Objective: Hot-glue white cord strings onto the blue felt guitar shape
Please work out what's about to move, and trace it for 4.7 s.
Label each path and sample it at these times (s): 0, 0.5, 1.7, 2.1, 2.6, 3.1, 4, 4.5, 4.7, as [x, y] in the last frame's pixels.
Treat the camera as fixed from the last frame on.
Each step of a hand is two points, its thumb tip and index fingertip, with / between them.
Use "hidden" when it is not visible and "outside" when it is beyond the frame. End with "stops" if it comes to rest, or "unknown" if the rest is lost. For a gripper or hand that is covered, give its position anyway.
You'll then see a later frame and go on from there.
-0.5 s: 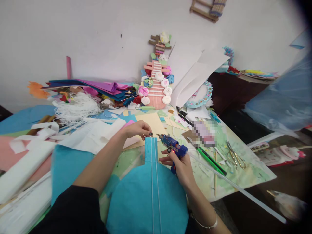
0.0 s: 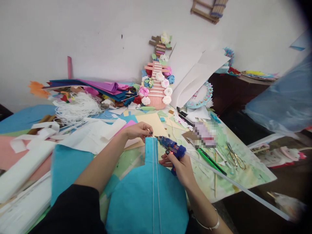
long translucent glue stick: [236, 186] [234, 183] [232, 189] [231, 189] [227, 190] [224, 191] [225, 191] [229, 188] [229, 187]
blue felt guitar shape: [148, 196] [146, 196] [144, 196] [144, 196] [144, 196] [144, 196] [142, 197] stops
right hand: [167, 151]/[165, 156] [164, 151]/[162, 156] [163, 153]/[161, 160] [164, 154]/[160, 161] [164, 154]/[160, 161] [163, 155]/[160, 160] stops

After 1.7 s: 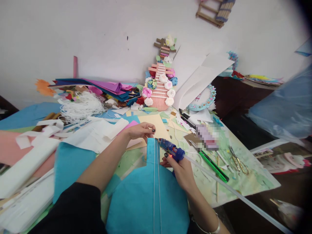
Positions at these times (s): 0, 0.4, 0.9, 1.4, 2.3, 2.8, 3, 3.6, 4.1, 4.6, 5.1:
blue hot glue gun: [171, 150] [172, 150] [171, 151] [171, 152] [171, 150] [171, 149] [171, 148] [173, 152] [173, 152] [174, 153] [176, 154]
long translucent glue stick: [236, 194] [235, 194] [231, 195] [228, 196] [229, 196] [233, 193] [234, 193] [231, 197] [231, 197] [230, 199] [228, 202]

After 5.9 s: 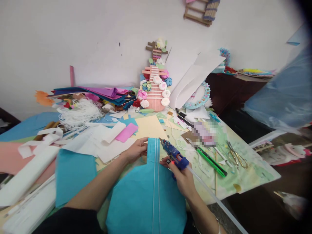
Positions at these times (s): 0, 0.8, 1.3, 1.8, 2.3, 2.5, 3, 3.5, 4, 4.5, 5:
blue hot glue gun: [174, 155] [177, 156] [203, 157] [245, 170] [214, 207] [213, 206] [210, 203] [207, 200] stops
long translucent glue stick: [217, 201] [222, 205] [257, 215] outside outside outside outside outside outside outside outside
blue felt guitar shape: [147, 196] [149, 197] [154, 190] [153, 118] [157, 140] stops
white cord string: [154, 190] [156, 191] [159, 184] [172, 134] [170, 155] [172, 154] [172, 152] [169, 164] [169, 164] [171, 163] [174, 156]
left hand: [155, 146]/[156, 144] [158, 150]/[158, 152] [164, 148]/[160, 147] [165, 135]/[171, 134] [161, 155]/[172, 153] [162, 154]/[173, 151] [163, 155]/[177, 152] [164, 156]/[178, 156] [163, 156]/[178, 154] [163, 155]/[179, 153] [162, 155]/[177, 149]
right hand: [168, 160]/[165, 160] [172, 162]/[168, 161] [193, 162]/[186, 160] [227, 169]/[220, 165] [201, 211]/[196, 213] [200, 208]/[194, 209] [197, 205]/[193, 209] [195, 203]/[192, 209] [196, 204]/[195, 213] [194, 204]/[196, 215] unknown

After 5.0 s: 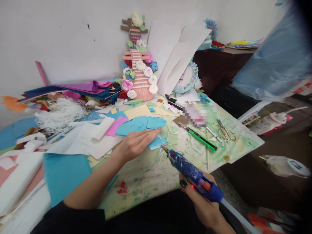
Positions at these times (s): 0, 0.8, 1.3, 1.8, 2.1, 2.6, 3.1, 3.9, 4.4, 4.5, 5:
blue hot glue gun: [194, 175] [195, 174] [196, 174] [187, 169] [187, 170] [193, 172] [194, 171] [192, 168] [177, 165] [175, 164] [169, 162]
long translucent glue stick: [240, 216] [240, 215] [243, 215] [240, 210] [238, 212] [246, 215] [245, 213] [233, 204] [228, 192] [226, 192] [215, 180]
white cord string: [160, 140] [161, 140] [161, 141] [154, 148] [153, 155] [154, 158] [154, 156] [153, 155] stops
left hand: [149, 140]/[161, 132] [149, 141]/[159, 136] [150, 143]/[160, 139] [147, 146]/[152, 144] [145, 153]/[152, 147] [151, 168]/[156, 165] [156, 167]/[155, 169] [152, 156]/[154, 156] [150, 151]/[152, 152] stops

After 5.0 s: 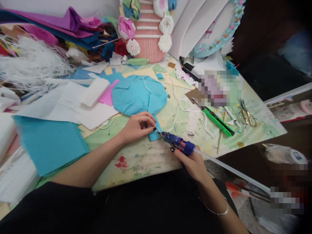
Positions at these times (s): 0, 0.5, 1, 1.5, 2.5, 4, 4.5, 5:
blue hot glue gun: [178, 143] [178, 144] [178, 146] [179, 148] [183, 151] [175, 134] [177, 136] [178, 138]
long translucent glue stick: [241, 175] [240, 181] [240, 182] [242, 187] [246, 190] [239, 155] [244, 158] [245, 163]
right hand: [174, 149]/[179, 156] [173, 151]/[176, 156] [173, 152]/[180, 160] [175, 155]/[179, 160] [178, 158]/[181, 162] [171, 140]/[175, 147] [172, 142]/[177, 150] [174, 145]/[180, 153]

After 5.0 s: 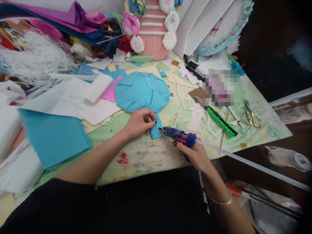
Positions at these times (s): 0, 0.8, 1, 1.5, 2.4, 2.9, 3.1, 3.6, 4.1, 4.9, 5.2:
blue hot glue gun: [180, 136] [181, 136] [183, 136] [182, 138] [198, 138] [198, 138] [199, 138] [202, 138] [209, 138] [242, 143] [252, 157]
long translucent glue stick: [250, 163] [250, 166] [252, 166] [252, 169] [265, 176] [264, 176] [266, 179] [268, 180] [272, 179] [275, 177] [297, 202]
blue felt guitar shape: [143, 94] [143, 94] [143, 94] [143, 94] [143, 94] [143, 94] [143, 94] [143, 94] [145, 88] [151, 98] [144, 125]
white cord string: [158, 127] [158, 127] [158, 128] [158, 128] [161, 129] [161, 129] [161, 129] [161, 129] [168, 117] [145, 92] [142, 130]
left hand: [155, 123]/[155, 122] [154, 123]/[155, 122] [154, 123]/[155, 123] [154, 124]/[155, 122] [146, 128]/[161, 127] [152, 126]/[159, 129] [152, 126]/[159, 129] [152, 125]/[159, 130] [154, 116]/[166, 117] unknown
right hand: [176, 143]/[182, 151] [176, 142]/[179, 148] [177, 142]/[178, 147] [177, 144]/[176, 147] [191, 142]/[188, 147] [192, 144]/[188, 149] [192, 144]/[189, 151] [195, 144]/[191, 148] [204, 143]/[196, 147] [239, 147]/[225, 150] [249, 161]/[236, 163]

